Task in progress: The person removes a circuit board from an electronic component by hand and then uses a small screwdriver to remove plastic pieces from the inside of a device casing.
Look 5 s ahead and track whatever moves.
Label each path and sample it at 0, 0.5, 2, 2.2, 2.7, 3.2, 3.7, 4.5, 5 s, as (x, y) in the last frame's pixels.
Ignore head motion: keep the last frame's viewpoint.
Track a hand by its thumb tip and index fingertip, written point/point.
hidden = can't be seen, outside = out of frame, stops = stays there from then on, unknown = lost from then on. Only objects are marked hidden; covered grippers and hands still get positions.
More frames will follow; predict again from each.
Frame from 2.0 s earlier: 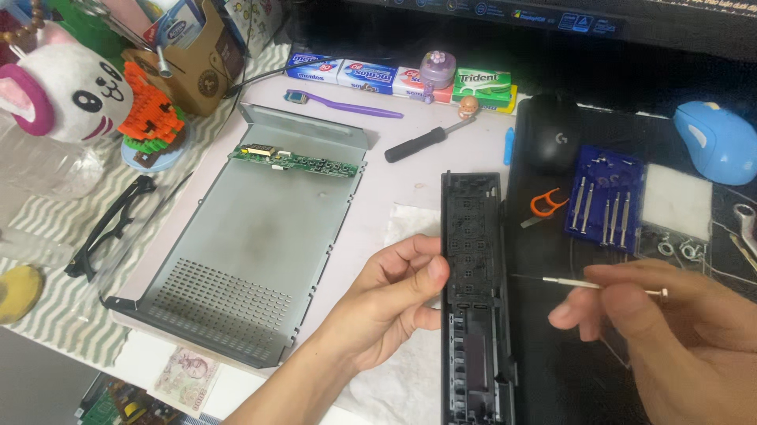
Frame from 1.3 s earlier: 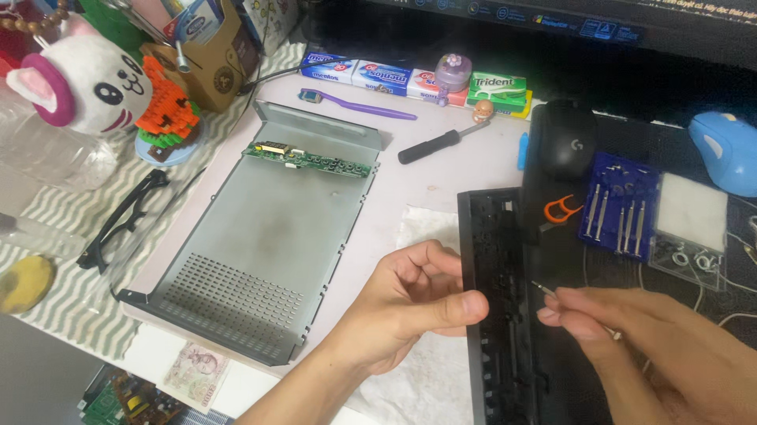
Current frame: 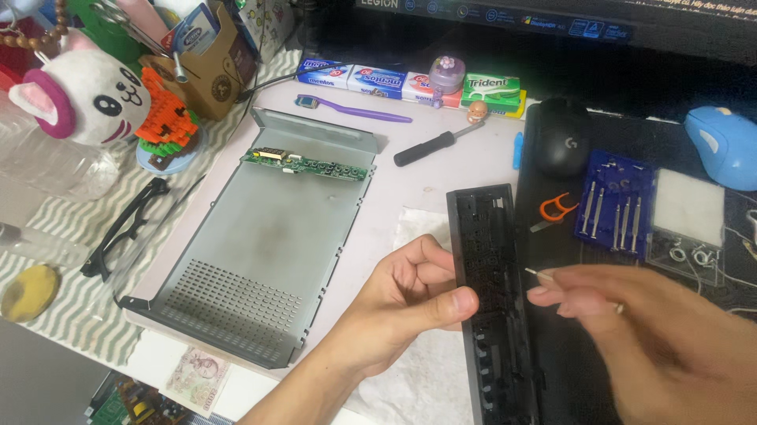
long black plastic front panel: (494, 319) (500, 321) (493, 327) (490, 330) (487, 341) (485, 340) (437, 330) stops
small silver precision screwdriver: (565, 287) (576, 280) (586, 263) (577, 231) (554, 251) (565, 251) (546, 234) hidden hidden
black plastic button grid: (487, 254) (492, 257) (493, 272) (492, 275) (486, 288) (485, 288) (464, 283) stops
left hand: (468, 298)/(458, 279) (472, 303)/(460, 278) (471, 296)/(474, 253) (470, 300)/(479, 243) (461, 283)/(485, 261) (462, 282)/(484, 256) (449, 257)/(469, 271) (458, 258)/(469, 258) (452, 251)/(483, 251)
right hand: (586, 279)/(546, 296) (593, 269)/(560, 275) (596, 270)/(566, 260) (601, 217)/(574, 227) (564, 241)/(542, 251) (585, 240)/(558, 243) (588, 222)/(549, 239) (519, 262)/(502, 241) (517, 235)/(493, 232)

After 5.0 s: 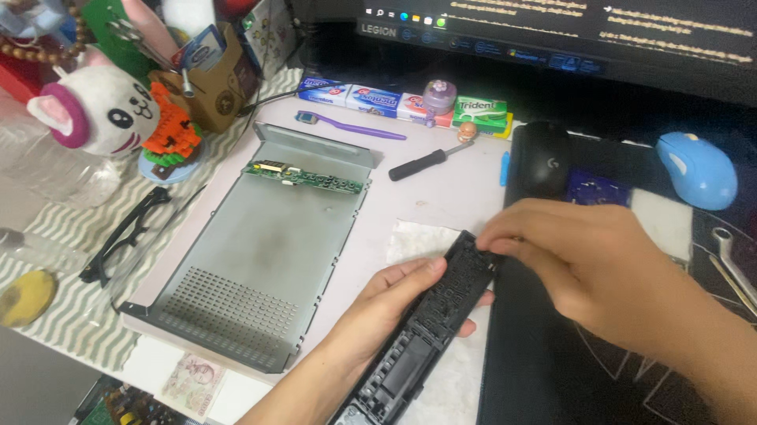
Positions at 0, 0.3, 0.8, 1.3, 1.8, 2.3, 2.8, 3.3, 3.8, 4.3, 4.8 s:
long black plastic front panel: (426, 333) (427, 341) (430, 340) (417, 323) (404, 314) (406, 317) (411, 312) (423, 350) (433, 358) (427, 371) (431, 363)
small silver precision screwdriver: hidden hidden (498, 249) (475, 302) (411, 366) (405, 366) (400, 364) (437, 417) (458, 414) (437, 421) (413, 402)
black plastic button grid: (452, 293) (453, 301) (457, 301) (434, 273) (391, 258) (390, 268) (369, 275) (347, 323) (353, 331) (352, 344) (351, 339)
left hand: (444, 262)/(472, 262) (450, 271)/(482, 281) (452, 273)/(484, 286) (413, 239)/(478, 260) (345, 235)/(424, 228) (354, 247)/(418, 234) (321, 270)/(383, 245) (307, 315)/(373, 303) (349, 314)/(374, 307) (352, 331)/(381, 325) (346, 326)/(381, 336)
right hand: (502, 248)/(482, 245) (504, 239)/(486, 248) (510, 233)/(492, 246) (491, 327)/(466, 305) (405, 355)/(399, 352) (397, 362)/(400, 345) (405, 393)/(414, 366) outside/(422, 402) (460, 422)/(458, 401) outside/(434, 403) outside/(416, 399)

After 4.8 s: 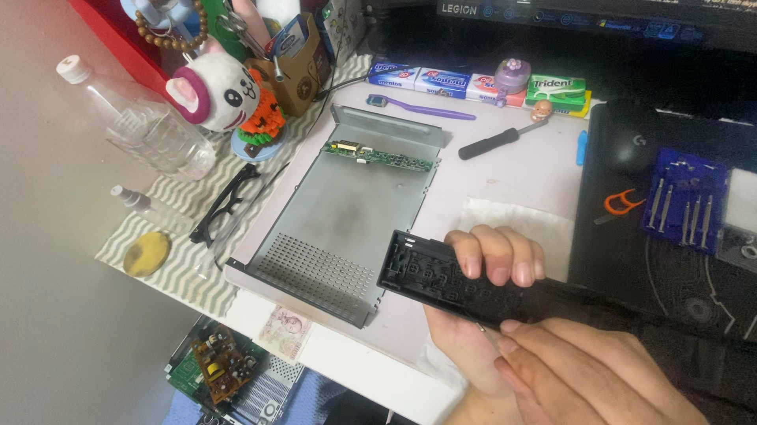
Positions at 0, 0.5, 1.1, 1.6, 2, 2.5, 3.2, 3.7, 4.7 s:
long black plastic front panel: (526, 305) (540, 307) (541, 304) (541, 299) (495, 295) (478, 305) (481, 308) (469, 305) (434, 330)
small silver precision screwdriver: (499, 347) (490, 341) (489, 348) (480, 330) (485, 335) (496, 345) (472, 341) (499, 317) hidden
black plastic button grid: (447, 281) (450, 286) (456, 287) (456, 281) (432, 269) (420, 271) (401, 271) (428, 240) (458, 227)
left hand: (443, 269)/(475, 280) (451, 275)/(479, 286) (446, 281)/(479, 288) (428, 272)/(471, 274) (418, 259)/(451, 253) (373, 258)/(440, 263) (372, 265)/(421, 265) (401, 266)/(438, 268) (398, 279)/(448, 301)
right hand: (512, 382)/(504, 343) (519, 378)/(507, 343) (509, 370)/(503, 345) (504, 344)/(495, 331) (574, 364)/(535, 328) (508, 351)/(498, 343) (487, 365)/(489, 336) (513, 353)/(514, 320) (470, 243)/(443, 218)

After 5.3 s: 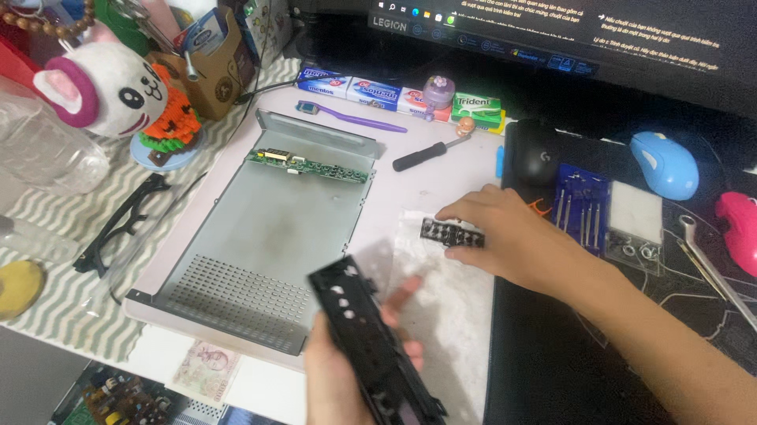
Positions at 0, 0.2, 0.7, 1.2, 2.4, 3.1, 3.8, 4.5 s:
long black plastic front panel: (376, 352) (392, 358) (379, 364) (439, 344) (455, 335) (458, 328) (462, 306) (462, 312)
small silver precision screwdriver: hidden hidden hidden hidden (505, 359) (540, 302) (540, 266) (541, 284)
left hand: (336, 296)/(381, 309) (360, 301)/(396, 319) (349, 300)/(388, 334) (346, 252)/(444, 310) (394, 234)/(498, 316) (404, 228)/(441, 264) (436, 241)/(461, 262) (413, 236)/(434, 241)
right hand: (449, 249)/(438, 224) (431, 215)/(425, 210) (415, 206)/(423, 201) (563, 235)/(532, 258) (560, 376)/(521, 364) (578, 282)/(536, 291) (568, 249)/(541, 258) (578, 262)/(533, 281)

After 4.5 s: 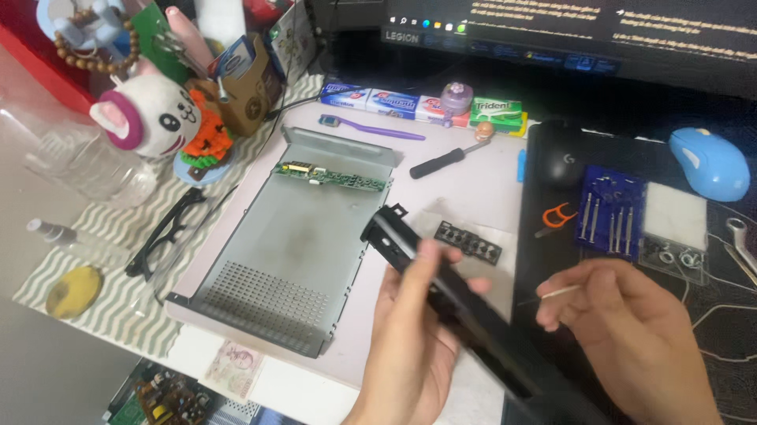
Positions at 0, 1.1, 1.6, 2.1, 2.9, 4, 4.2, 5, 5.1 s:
long black plastic front panel: (473, 319) (456, 332) (456, 336) (454, 336) (460, 342) (436, 324) (441, 329) (451, 330) (453, 332)
small silver precision screwdriver: (561, 292) (535, 349) (511, 333) (512, 345) (507, 355) (507, 340) (507, 338) hidden hidden
left hand: (422, 243)/(446, 248) (396, 237)/(476, 221) (400, 238)/(480, 254) (391, 233)/(478, 239) (401, 243)/(495, 253) (367, 235)/(452, 228) (377, 239)/(471, 245) (394, 237)/(478, 248) (395, 236)/(484, 257)
right hand: (599, 268)/(552, 288) (552, 371)/(522, 356) (521, 334)/(483, 320) (544, 349)/(517, 349) (538, 421)/(515, 390) (519, 391)/(501, 366) (560, 372)/(526, 355) (531, 383)/(484, 353) (525, 372)/(483, 350)

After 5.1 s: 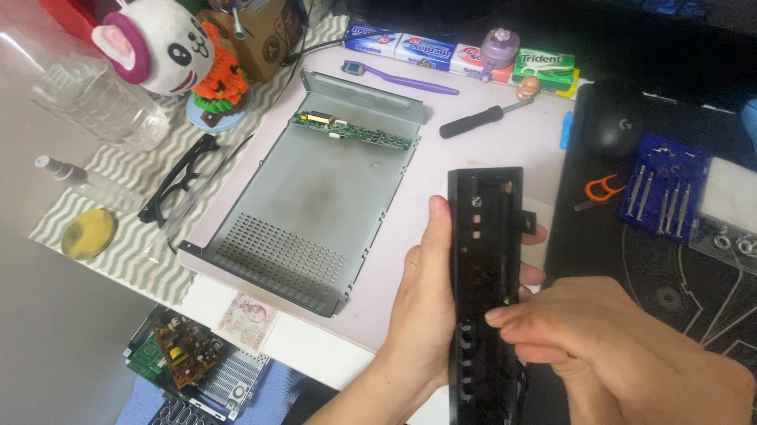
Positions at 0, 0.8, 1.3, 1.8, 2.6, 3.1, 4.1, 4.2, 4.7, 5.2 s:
long black plastic front panel: (485, 307) (460, 292) (467, 283) (544, 225) (516, 246) (493, 268) (482, 283) stops
small silver precision screwdriver: hidden (593, 314) hidden hidden (589, 297) (704, 317) (570, 344) (568, 342) (549, 357) (560, 352)
left hand: (428, 198)/(526, 228) (392, 187)/(492, 191) (380, 174)/(420, 165) (546, 258)/(543, 216) (508, 283)/(493, 221) (452, 241)/(531, 267) (430, 229)/(517, 264) (426, 228)/(514, 262) (419, 225)/(500, 259) (420, 225)/(504, 261)
right hand: (551, 353)/(505, 326) (644, 342)/(575, 305) (516, 346)/(490, 266) (572, 270)/(517, 230) (530, 298)/(530, 246) (750, 269)/(615, 271) (541, 338)/(529, 331) (539, 336)/(526, 327) (546, 343)/(504, 338) (540, 343)/(515, 336)

